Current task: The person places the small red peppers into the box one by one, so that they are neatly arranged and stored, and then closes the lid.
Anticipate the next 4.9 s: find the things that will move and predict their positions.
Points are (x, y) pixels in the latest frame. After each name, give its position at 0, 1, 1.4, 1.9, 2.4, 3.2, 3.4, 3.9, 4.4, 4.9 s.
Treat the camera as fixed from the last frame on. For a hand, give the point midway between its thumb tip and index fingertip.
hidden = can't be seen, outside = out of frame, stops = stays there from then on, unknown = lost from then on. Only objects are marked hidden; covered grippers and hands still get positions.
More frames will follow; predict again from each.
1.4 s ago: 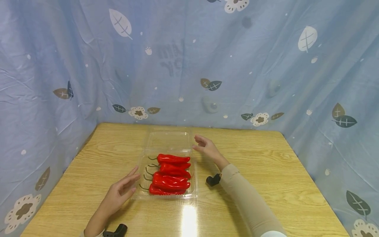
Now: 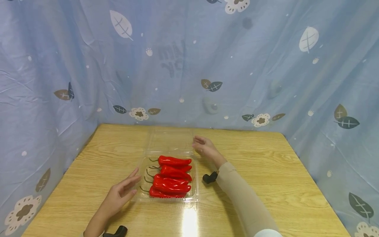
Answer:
clear plastic hinged box lid: (171, 138) (170, 131) (170, 130) (170, 133) (170, 140) (166, 162) (166, 168) (167, 173) stops
left hand: (138, 185) (138, 185) (139, 184) (139, 184) (139, 185) (139, 185) (139, 184) (136, 181) (129, 182) (135, 181)
right hand: (195, 141) (197, 137) (198, 141) (199, 147) (200, 155) (201, 167) (201, 168) (199, 173) (197, 177) (196, 179)

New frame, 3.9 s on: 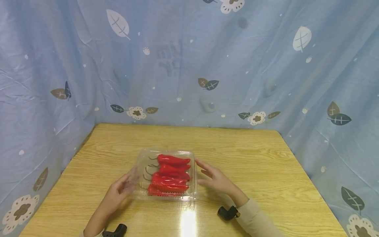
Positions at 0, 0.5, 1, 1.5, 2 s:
left hand: (134, 179) (128, 180) (133, 179) (140, 183) (140, 185)
right hand: (197, 171) (195, 174) (194, 177) (191, 181) (191, 181)

